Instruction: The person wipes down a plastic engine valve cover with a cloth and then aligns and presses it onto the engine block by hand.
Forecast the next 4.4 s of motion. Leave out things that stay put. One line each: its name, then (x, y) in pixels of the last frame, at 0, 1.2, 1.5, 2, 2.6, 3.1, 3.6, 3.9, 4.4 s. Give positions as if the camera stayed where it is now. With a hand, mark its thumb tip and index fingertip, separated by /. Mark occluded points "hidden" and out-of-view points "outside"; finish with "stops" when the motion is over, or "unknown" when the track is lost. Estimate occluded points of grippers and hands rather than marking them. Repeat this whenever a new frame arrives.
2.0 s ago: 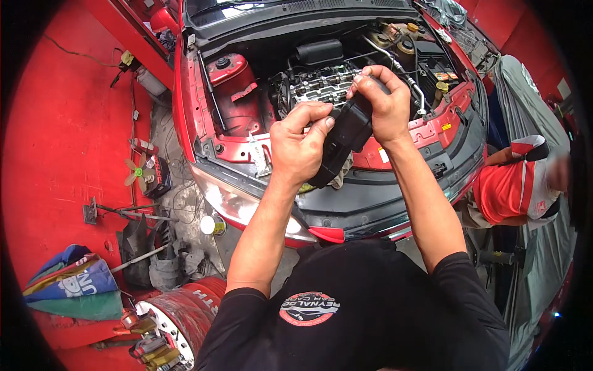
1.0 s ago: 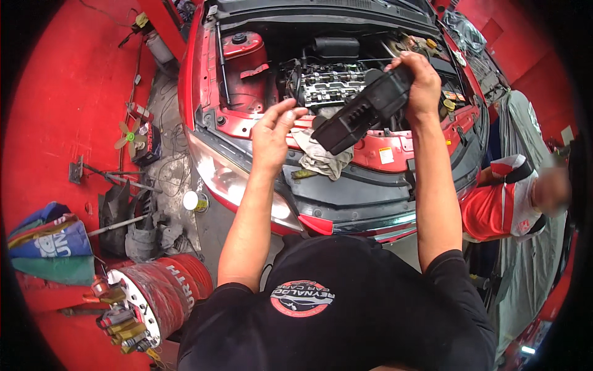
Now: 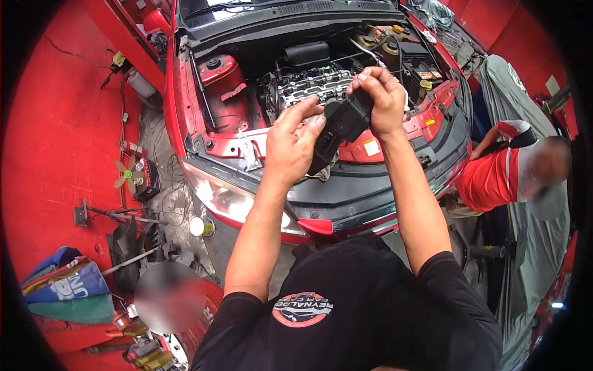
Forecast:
black plastic valve cover: (341, 125) (365, 147) (364, 147) (355, 157) (352, 158) (350, 159) (347, 162) (344, 171) (347, 184)
left hand: (322, 120)/(314, 100) (366, 224)/(372, 211) (365, 231)/(364, 211) (345, 224)/(341, 221) (340, 225)/(336, 221) (336, 223)/(333, 227) (345, 233)/(345, 236) (349, 235)/(349, 243) (347, 235)/(350, 244)
right hand: (362, 76)/(360, 76) (385, 189)/(372, 179) (371, 206)/(360, 191) (360, 216)/(354, 197) (355, 229)/(353, 204) (352, 233)/(349, 205) (353, 233)/(350, 210) (354, 235)/(350, 214) (360, 239)/(350, 229)

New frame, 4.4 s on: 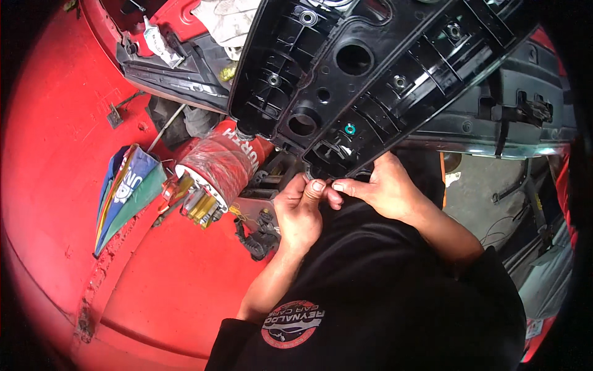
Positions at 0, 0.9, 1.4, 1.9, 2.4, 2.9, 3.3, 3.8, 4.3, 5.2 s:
black plastic valve cover: (361, 58) (357, 62) (360, 62) (364, 58) (359, 59) (355, 68) (356, 71) (357, 74) stops
left hand: (320, 177)/(328, 185) (317, 180)/(313, 170) (310, 178)/(313, 173) (314, 178)/(311, 176) (307, 174)/(308, 173) (303, 175)/(301, 173) (305, 176)/(306, 177) (301, 171)/(304, 181) (283, 170)/(291, 177) (311, 184)/(293, 173)
right hand: (340, 191)/(341, 153) (342, 183)/(346, 153) (344, 185)/(347, 159) (341, 176)/(341, 150) (336, 180)/(337, 155) (332, 183)/(331, 159) (334, 184)/(334, 164) (332, 186)/(333, 163) (335, 186)/(330, 171) (338, 189)/(333, 170)

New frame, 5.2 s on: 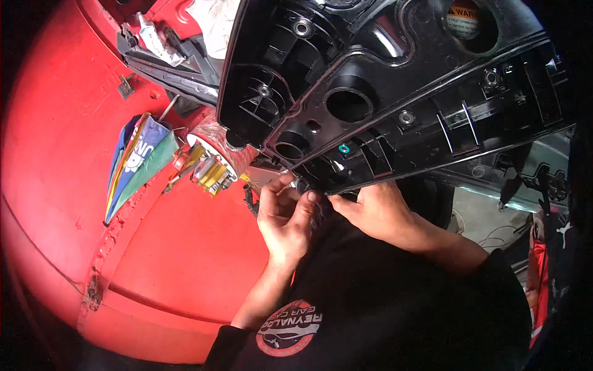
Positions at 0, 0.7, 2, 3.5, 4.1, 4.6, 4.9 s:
black plastic valve cover: (372, 83) (373, 84) (374, 86) (370, 85) (374, 82) (370, 67) (364, 77)
left hand: (311, 194)/(294, 180) (303, 188)/(287, 181) (302, 196)/(290, 189) (310, 195)/(294, 184) (308, 194)/(292, 183) (310, 184)/(298, 175) (317, 181)/(302, 173)
right hand: (337, 199)/(335, 179) (331, 194)/(327, 173) (333, 197)/(331, 176) (327, 199)/(329, 173) (325, 198)/(330, 165) (329, 193)/(345, 151) (336, 188)/(366, 144)

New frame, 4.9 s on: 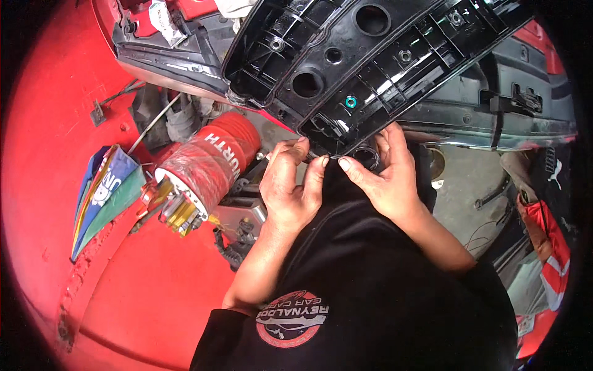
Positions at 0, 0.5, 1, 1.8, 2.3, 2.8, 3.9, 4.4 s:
black plastic valve cover: (361, 46) (364, 47) (367, 43) (373, 32) (373, 33) (373, 32) outside hidden
light grey cloth rag: (233, 7) (233, 7) (233, 7) (233, 7) (233, 7) (233, 7) hidden outside
left hand: (321, 158)/(307, 147) (331, 152)/(313, 140) (337, 147)/(317, 126) (331, 154)/(336, 146) (335, 153)/(335, 146) (337, 152)/(333, 144) (184, 61)/(148, 23) outside
right hand: (344, 161)/(366, 113) (349, 148)/(362, 116) (354, 154)/(382, 116) (353, 151)/(356, 144) (351, 150)/(354, 146) (348, 152)/(353, 147) outside unknown

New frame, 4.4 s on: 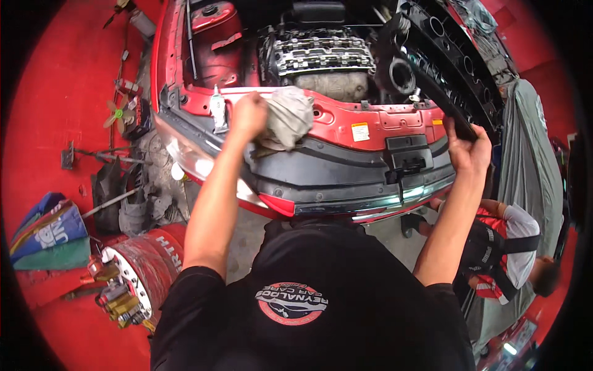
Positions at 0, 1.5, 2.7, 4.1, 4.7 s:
black plastic valve cover: (443, 60) (501, 90) (344, 115) (334, 134) (330, 137)
light grey cloth rag: (285, 119) (424, 132) (366, 159) stops
left hand: (262, 101)/(259, 102) (443, 90)/(451, 93) (260, 127)/(268, 129) (260, 147)/(256, 152) (259, 148)/(256, 154)
right hand: (471, 125)/(462, 114) (511, 159)/(502, 140) (367, 141)/(359, 136) (284, 178)/(282, 172) (275, 180)/(276, 185)

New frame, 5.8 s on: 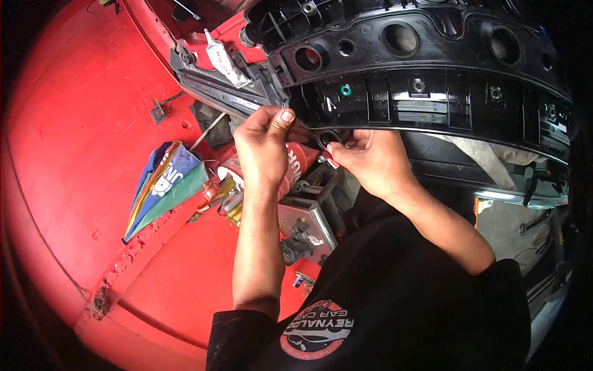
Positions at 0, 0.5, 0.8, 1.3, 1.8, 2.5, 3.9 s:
left hand: (289, 110)/(294, 117) (277, 91)/(279, 90) (283, 90)/(283, 92) (283, 85)/(285, 91) (285, 85)/(283, 87) (287, 87)/(283, 83) (286, 91)/(281, 85)
right hand: (332, 147)/(332, 140) (330, 146)/(331, 141) (331, 145)/(334, 145) (331, 145)/(334, 136) (336, 146)/(343, 149) (333, 146)/(339, 147) (334, 143)/(338, 142)

